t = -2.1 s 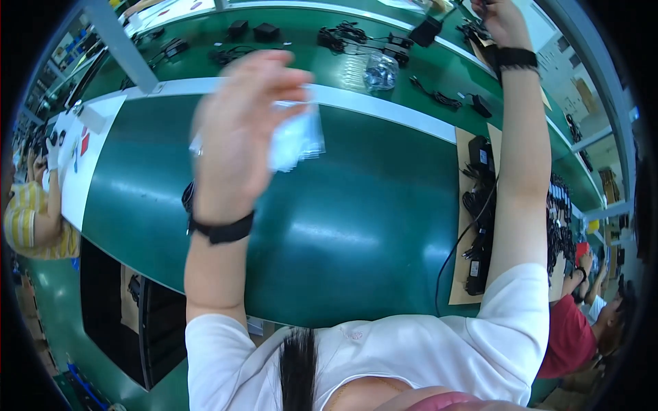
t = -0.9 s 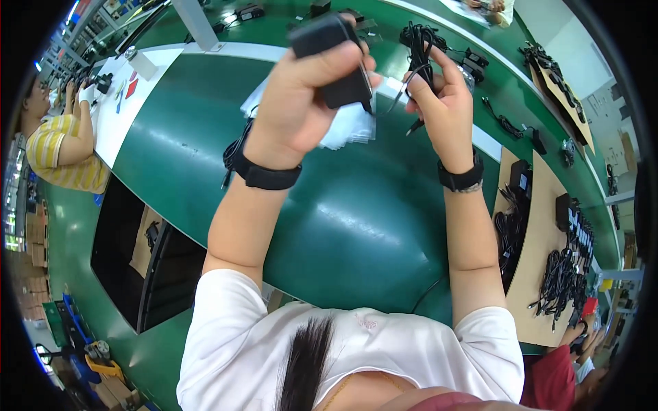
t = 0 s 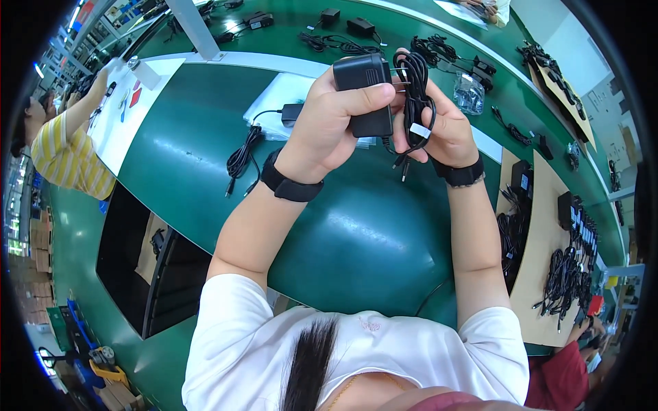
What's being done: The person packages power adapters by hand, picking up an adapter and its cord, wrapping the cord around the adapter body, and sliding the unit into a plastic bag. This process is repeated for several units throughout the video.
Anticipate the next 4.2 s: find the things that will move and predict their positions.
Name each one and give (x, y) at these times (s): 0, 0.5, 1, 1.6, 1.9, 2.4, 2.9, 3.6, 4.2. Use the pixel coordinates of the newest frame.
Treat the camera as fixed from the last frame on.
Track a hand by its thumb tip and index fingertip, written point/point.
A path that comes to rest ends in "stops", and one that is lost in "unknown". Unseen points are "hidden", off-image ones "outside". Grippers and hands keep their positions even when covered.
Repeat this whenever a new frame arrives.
black power adapter with cord: (365, 95) (376, 93) (304, 70) (348, 97) (351, 92) (444, 64) (507, 88) (422, 66) (387, 82)
clear plastic bag: hidden hidden hidden hidden hidden hidden (352, 114) (373, 104) (360, 117)
left hand: (391, 87)/(387, 71) (409, 113)/(384, 73) (366, 77)/(317, 36) (392, 99)/(366, 74) (384, 93)/(355, 65) (387, 80)/(375, 57) (340, 125)/(335, 125) (383, 112)/(360, 116) (364, 83)/(352, 96)
right hand: (434, 108)/(393, 64) (402, 129)/(399, 69) (414, 97)/(405, 81) (405, 88)/(392, 71) (398, 92)/(377, 77) (445, 73)/(453, 55) (571, 116)/(547, 74) (440, 70)/(421, 67) (392, 96)/(403, 71)

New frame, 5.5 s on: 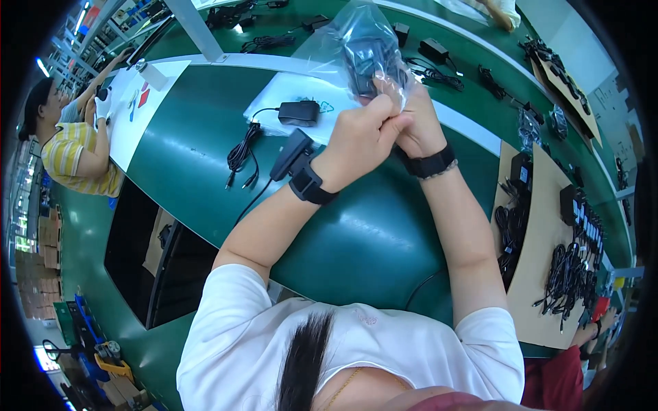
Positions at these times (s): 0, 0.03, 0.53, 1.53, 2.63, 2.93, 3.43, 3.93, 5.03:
black power adapter with cord: (370, 62) (369, 61) (348, 85) (341, 86) (390, 84) (368, 100) (374, 99) (362, 104) (459, 75)
black power adapter with cord: (433, 49) (433, 49) (433, 49) (433, 49) (433, 49) (433, 49) (433, 49) (433, 49) (489, 82)
clear plastic bag: (355, 53) (355, 53) (356, 84) (362, 92) (408, 65) (373, 83) (376, 88) (363, 98) (459, 75)
left hand: (407, 119)/(396, 115) (409, 121)/(399, 118) (326, 63)/(301, 39) (359, 93)/(362, 81) (366, 85)/(343, 54) (350, 79)/(359, 89) (357, 74)/(357, 76) (330, 67)/(330, 72) (305, 344)/(340, 322)
right hand: (375, 80)/(377, 54) (379, 74)/(376, 53) (369, 96)/(372, 65) (366, 114)/(364, 81) (417, 70)/(409, 72) (379, 84)/(373, 83) (400, 72)/(382, 81) (377, 87)/(358, 75) (488, 81)/(502, 85)

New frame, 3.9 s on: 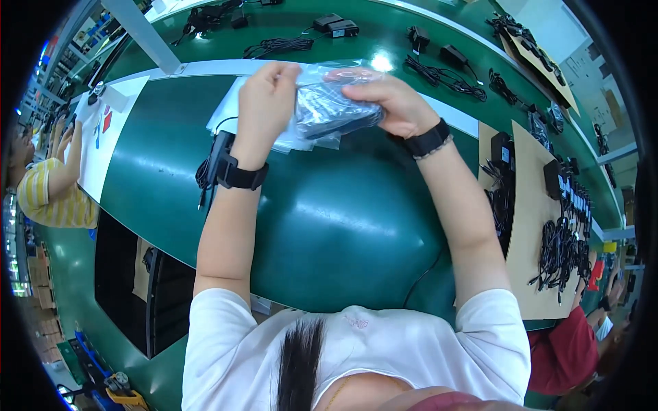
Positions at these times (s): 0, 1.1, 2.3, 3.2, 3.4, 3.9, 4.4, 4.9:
black power adapter with cord: (335, 108) (442, 66) stops
black power adapter with cord: (453, 55) (461, 63) (251, 44) (322, 69) (325, 69) (322, 63) (237, 59) (318, 78)
clear plastic bag: (335, 101) (442, 66) stops
left hand: (295, 67)/(295, 72) (309, 368)/(339, 337) (198, 36)/(234, 9) (354, 59)/(328, 49) (355, 68)/(332, 52) (358, 79)/(326, 53) (292, 50)/(244, 34) (351, 75)/(319, 53)
right hand: (348, 83)/(326, 72) (460, 62)/(475, 66) (318, 105)/(308, 69) (354, 83)/(349, 33) (355, 86)/(353, 37) (364, 95)/(361, 29) (345, 84)/(323, 100) (357, 73)/(339, 65)

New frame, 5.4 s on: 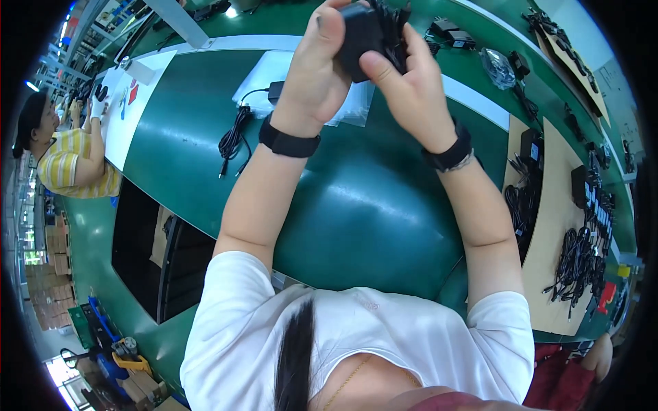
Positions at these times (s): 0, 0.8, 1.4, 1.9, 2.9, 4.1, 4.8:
black power adapter with cord: (368, 39) (462, 29) (454, 11) (394, 38) (360, 79) (367, 22) (335, 42)
clear plastic bag: hidden (316, 76) (322, 55) (341, 71) (291, 79) (341, 12) (328, 28)
left hand: (331, 12)/outside (359, 84)/(348, 85) (317, 60)/(319, 65) (367, 86)/(336, 90) (350, 49)/(346, 57) (400, 70)/(388, 71) (299, 22)/(244, 4)
right hand: (364, 59)/(381, 21) (482, 8)/outside (470, 17)/(469, 1) (411, 34)/(397, 41) (367, 96)/(370, 64) (379, 49)/(374, 35) (349, 49)/(345, 19)

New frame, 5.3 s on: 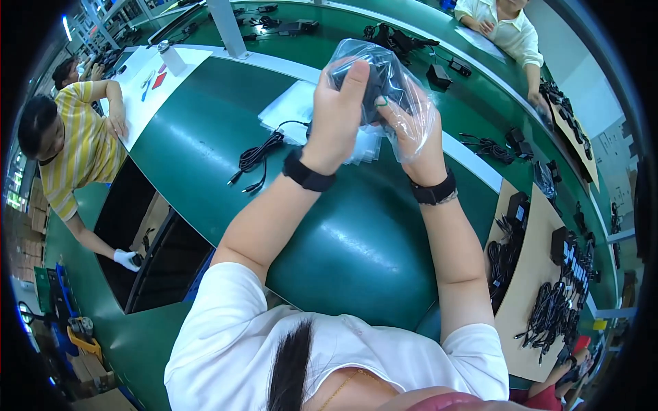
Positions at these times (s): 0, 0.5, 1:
left hand: (362, 64)/(363, 63) (385, 85)/(386, 80) (385, 92)/(386, 83)
right hand: (380, 102)/(383, 75) (384, 103)/(393, 72) (381, 112)/(397, 71)

